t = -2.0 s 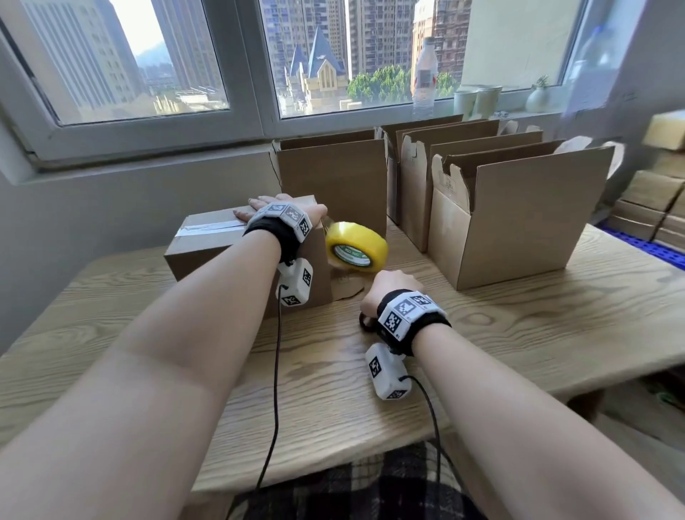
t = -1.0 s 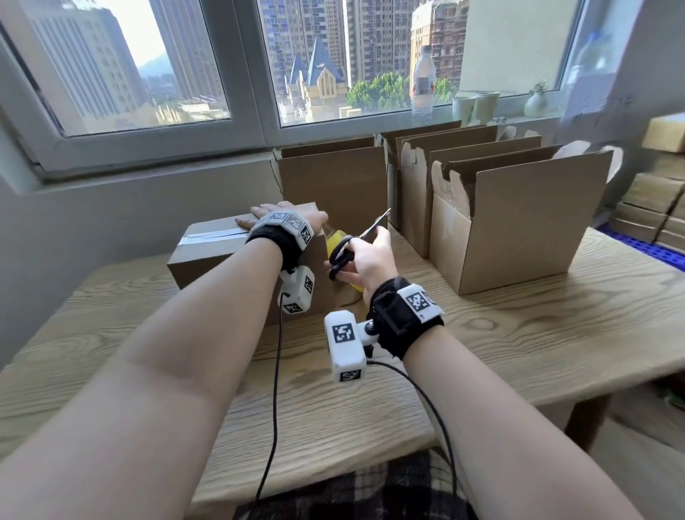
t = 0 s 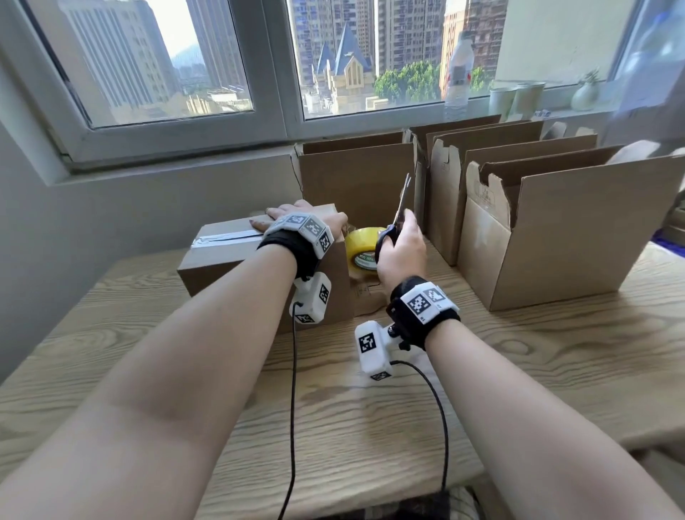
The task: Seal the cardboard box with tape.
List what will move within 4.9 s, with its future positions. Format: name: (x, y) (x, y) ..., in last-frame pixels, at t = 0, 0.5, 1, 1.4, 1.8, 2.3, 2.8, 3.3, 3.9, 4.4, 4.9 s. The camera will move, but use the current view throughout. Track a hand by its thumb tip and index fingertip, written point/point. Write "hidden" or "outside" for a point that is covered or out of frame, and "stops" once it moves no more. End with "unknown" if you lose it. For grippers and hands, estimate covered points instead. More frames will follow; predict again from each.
brown cardboard box: (257, 268) (258, 267) (257, 266) (259, 267) (259, 267) (259, 267) (259, 270) (259, 271) (263, 272) (273, 276) (270, 276)
yellow tape roll: (366, 249) (365, 256) (383, 263) (382, 253) (382, 252) (371, 320) stops
black-handled scissors: (395, 222) (382, 245) (373, 271) (363, 259) (366, 260) (390, 273) (387, 280) (380, 277) hidden hidden hidden
left hand: (344, 228)/(301, 220) (342, 225)/(301, 219) (343, 226)/(303, 220) (341, 227)/(304, 222) (341, 227)/(302, 219) (347, 232)/(302, 218) (344, 233)/(297, 212) (338, 210)/(294, 209) (315, 224)/(304, 224) (241, 228)/(201, 225) (238, 234)/(199, 240)
right hand: (390, 236)/(407, 207) (376, 239)/(375, 236) (379, 252)/(364, 264) (362, 248)/(358, 252) (360, 253)/(368, 249) (381, 278)/(391, 262) (398, 289)/(396, 287) (399, 281)/(393, 278) (327, 218)/(328, 250) (332, 233)/(337, 246) (299, 229)/(332, 232)

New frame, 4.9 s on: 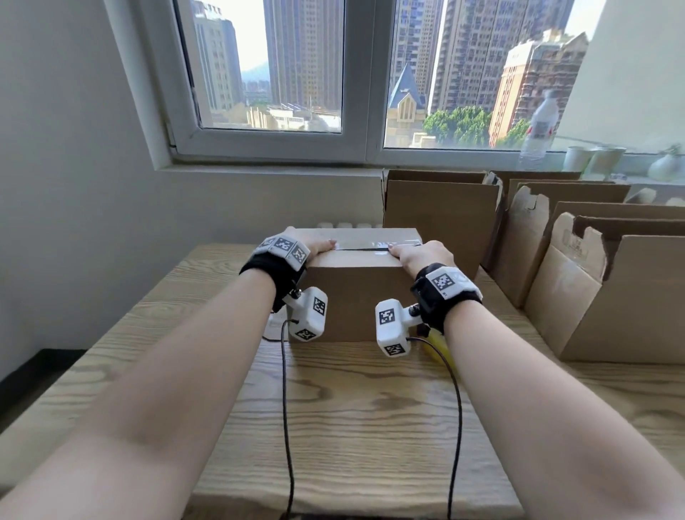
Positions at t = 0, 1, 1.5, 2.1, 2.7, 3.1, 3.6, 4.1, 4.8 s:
brown cardboard box: (353, 283) (335, 210) (319, 268) (300, 238) (293, 235) (293, 218) (309, 201) (316, 236) (315, 235)
left hand: (335, 241)/(295, 239) (277, 221)/(243, 180) (274, 271)/(250, 259) (259, 210)/(224, 183) (247, 218)/(237, 204) (287, 178)/(266, 199) (278, 173)/(291, 173) (276, 201)/(289, 177) (288, 193)/(295, 193)
right hand: (391, 246)/(416, 254) (394, 206)/(409, 199) (369, 289)/(377, 268) (343, 228)/(369, 200) (336, 223)/(341, 204) (300, 214)/(302, 213) (297, 190)/(297, 181) (297, 226)/(306, 229) (348, 200)/(344, 186)

